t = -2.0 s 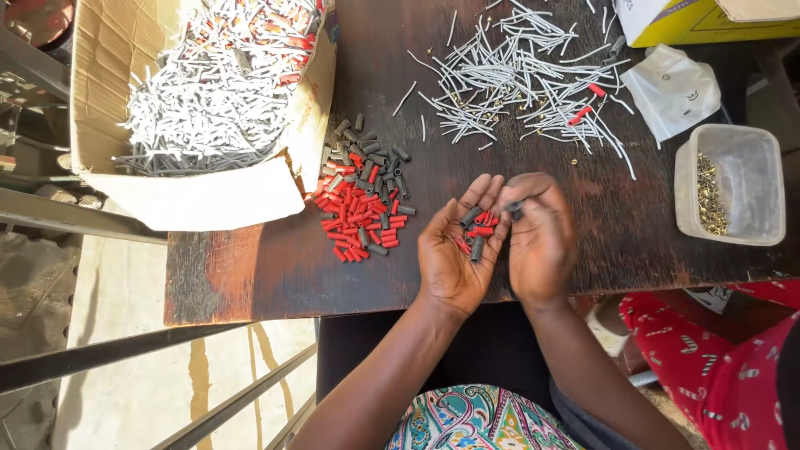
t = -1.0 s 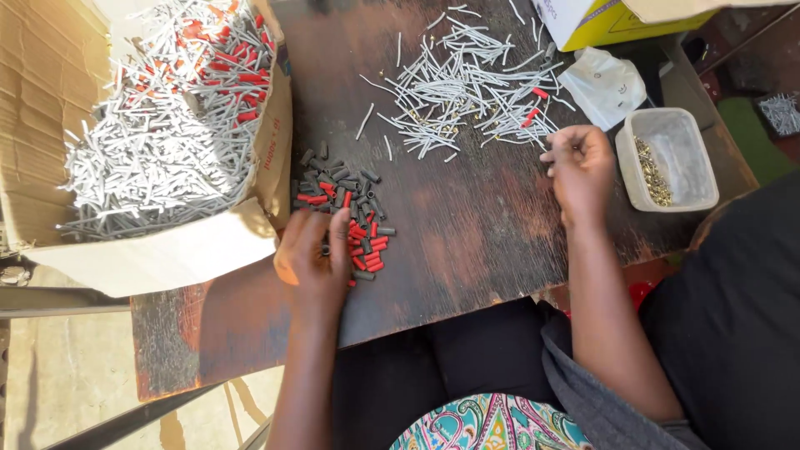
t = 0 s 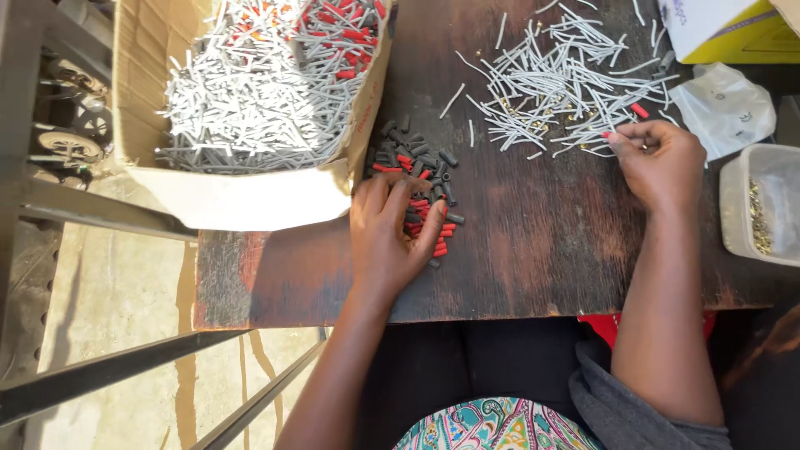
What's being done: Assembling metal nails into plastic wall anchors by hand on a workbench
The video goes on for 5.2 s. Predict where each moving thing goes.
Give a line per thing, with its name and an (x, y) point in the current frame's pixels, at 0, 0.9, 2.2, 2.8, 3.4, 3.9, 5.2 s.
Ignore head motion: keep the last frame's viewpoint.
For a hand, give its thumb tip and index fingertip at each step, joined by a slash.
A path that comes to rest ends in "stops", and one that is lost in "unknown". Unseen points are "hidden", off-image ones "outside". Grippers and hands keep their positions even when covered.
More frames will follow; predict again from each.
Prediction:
red plastic sleeve: (609, 135) (617, 136) (649, 127) (592, 154) (572, 160) (567, 171) hidden
left hand: (439, 200)/(427, 193) (445, 224)/(420, 180) (463, 223)/(438, 184) (559, 181)/(548, 156) (539, 157)/(563, 151) (563, 176)/(563, 171) (463, 257)/(431, 203)
right hand: (612, 135)/(619, 131) (624, 136)/(628, 125) (647, 125)/(644, 114) (591, 154)/(584, 141) (582, 152)/(584, 144) (603, 142)/(600, 145) outside

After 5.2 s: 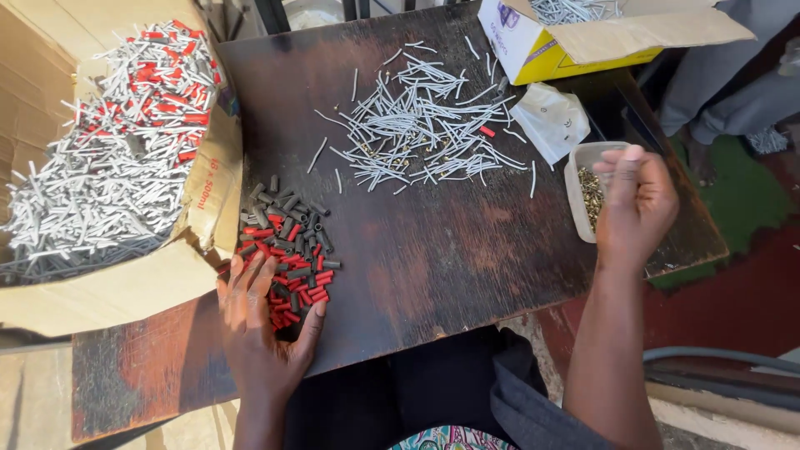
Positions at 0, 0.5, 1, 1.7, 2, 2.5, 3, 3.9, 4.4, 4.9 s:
red plastic sleeve: (488, 131) (488, 131) (514, 120) hidden hidden hidden hidden hidden hidden hidden
pile of thin white nails: (412, 125) (412, 125) (412, 125) (412, 125) (412, 125) (412, 125) (412, 125) (415, 109) (420, 116) (421, 152)
left hand: (320, 301)/(273, 258) (325, 295)/(282, 256) (323, 294)/(283, 257) (345, 300)/(252, 238) (342, 297)/(255, 241) (323, 293)/(256, 257) (408, 243)/(381, 200) (410, 142)/(360, 113) (406, 137)/(366, 111) (403, 144)/(367, 113)
right hand: (633, 153)/(606, 157) (520, 161)/(507, 141) (520, 128)/(520, 121) (324, 241)/(308, 222) (354, 210)/(337, 187) (486, 204)/(509, 169) (498, 176)/(531, 147) (449, 117)/(467, 95) (408, 49)/(411, 27) (392, 118)/(376, 115)

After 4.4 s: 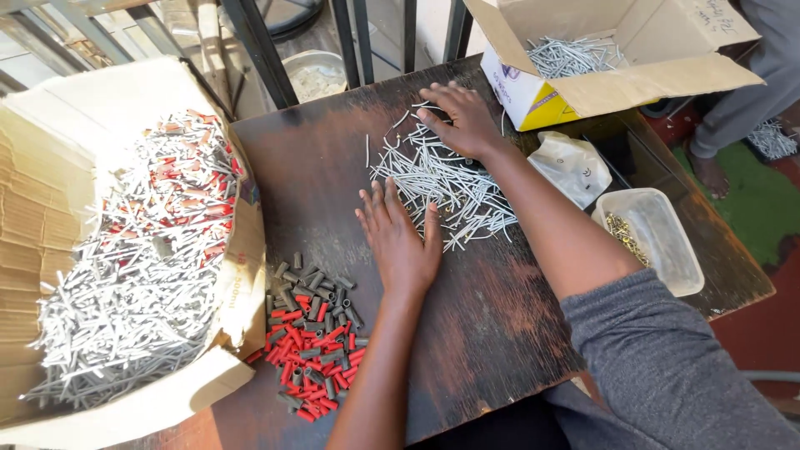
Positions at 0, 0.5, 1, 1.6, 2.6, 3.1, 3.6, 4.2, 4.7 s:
pile of thin white nails: (440, 179) (447, 217) (443, 224) (454, 231) (469, 225) (469, 222) (473, 225) (459, 228) (451, 231)
grey plastic sleeve: (518, 138) (518, 138) (518, 138) (518, 138) (518, 138) (518, 138) (518, 138) (518, 138) (473, 210)
left hand: (430, 205)/(387, 181) (427, 210)/(388, 182) (409, 201)/(361, 184) (421, 201)/(389, 180) (453, 213)/(434, 193) (453, 212)/(434, 193) (458, 217)/(444, 194) (439, 233)/(451, 211) (451, 230)/(455, 221)
right hand: (421, 114)/(420, 90) (414, 186)/(397, 183) (382, 192)/(368, 182) (388, 179)/(383, 157) (496, 228)/(523, 190) (494, 209)/(532, 183) (499, 237)/(536, 207) (476, 228)/(476, 207) (478, 220)/(474, 202)

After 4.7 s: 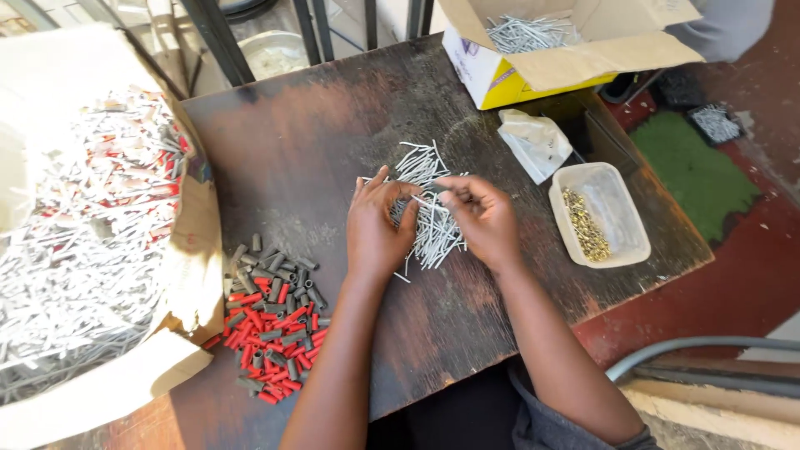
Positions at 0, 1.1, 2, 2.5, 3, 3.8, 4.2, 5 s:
bunch of thin white nails: hidden hidden hidden hidden hidden (404, 204) (405, 194) (447, 196)
left hand: (416, 206)/(419, 196) (429, 206)/(433, 200) (460, 272)/(404, 210) (396, 255)/(369, 215) (393, 255)/(380, 227) (384, 261)/(375, 220) (384, 263)/(375, 221) (426, 259)/(406, 222)
right hand: (442, 195)/(438, 177) (457, 192)/(452, 181) (272, 307)/(253, 311) (449, 217)/(434, 193) (415, 206)/(411, 197) (404, 220)/(408, 198) (405, 215)/(405, 195) (447, 189)/(438, 176)

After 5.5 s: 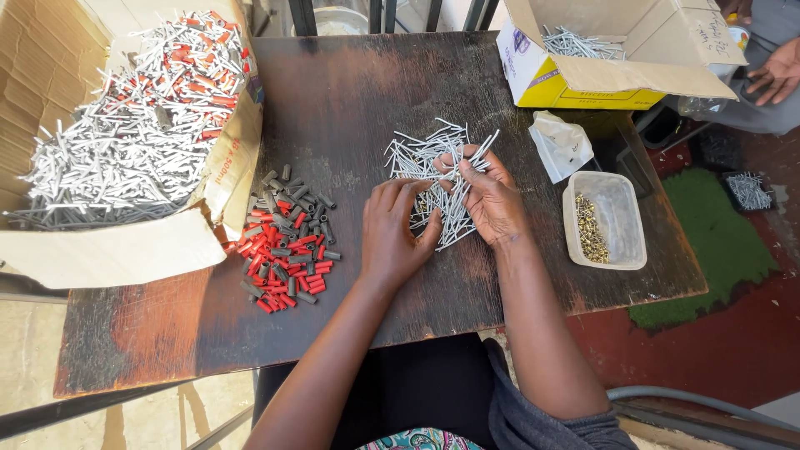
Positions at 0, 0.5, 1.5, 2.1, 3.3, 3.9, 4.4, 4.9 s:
bunch of thin white nails: (465, 167) (462, 168) (552, 84) hidden hidden hidden hidden hidden
bunch of thin white nails: hidden hidden hidden hidden (412, 155) (397, 171) (400, 176) (392, 176)
left hand: (436, 214)/(431, 189) (444, 210)/(431, 199) (473, 188)/(447, 144) (391, 162)/(385, 135) (392, 159)/(400, 143) (382, 156)/(398, 146) (390, 159)/(406, 149) (383, 155)/(396, 135)
right hand: (460, 163)/(459, 148) (456, 164)/(458, 149) (566, 80)/(564, 68) outside (415, 168)/(412, 150) (427, 176)/(418, 147) (438, 152)/(433, 144) (404, 168)/(401, 173)

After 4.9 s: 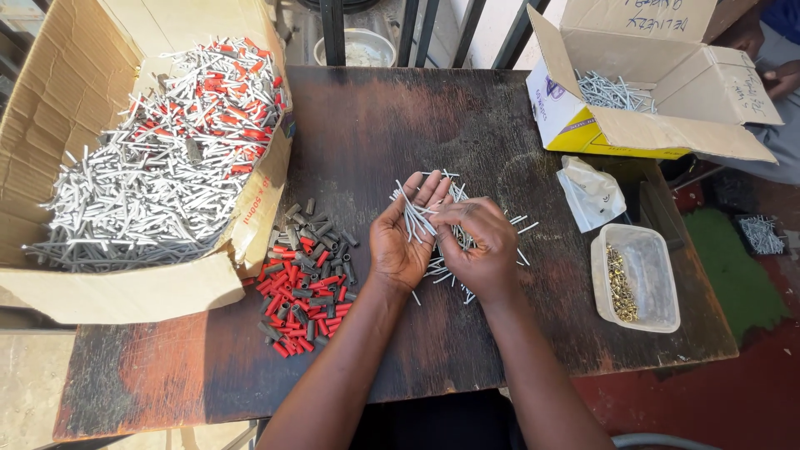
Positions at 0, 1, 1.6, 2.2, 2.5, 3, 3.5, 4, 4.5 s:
bunch of thin white nails: (415, 216) (422, 224) (413, 226) (434, 236) (447, 246) (450, 250) (443, 238) (651, 3) hidden
left hand: (408, 195)/(422, 175) (419, 203)/(436, 184) (408, 207)/(423, 187) (431, 214)/(438, 203) (449, 225)/(462, 212) (444, 229)/(456, 211) (437, 223)/(445, 210) (682, 8)/(659, 32) (539, 174)/(547, 165)
right hand: (434, 216)/(432, 222) (440, 227)/(445, 217) (457, 211)/(460, 216) (653, 273)/(654, 256) (496, 246)/(490, 235) (506, 250)/(508, 241) (507, 278)/(515, 262) (524, 275)/(522, 264) (528, 272)/(533, 246)

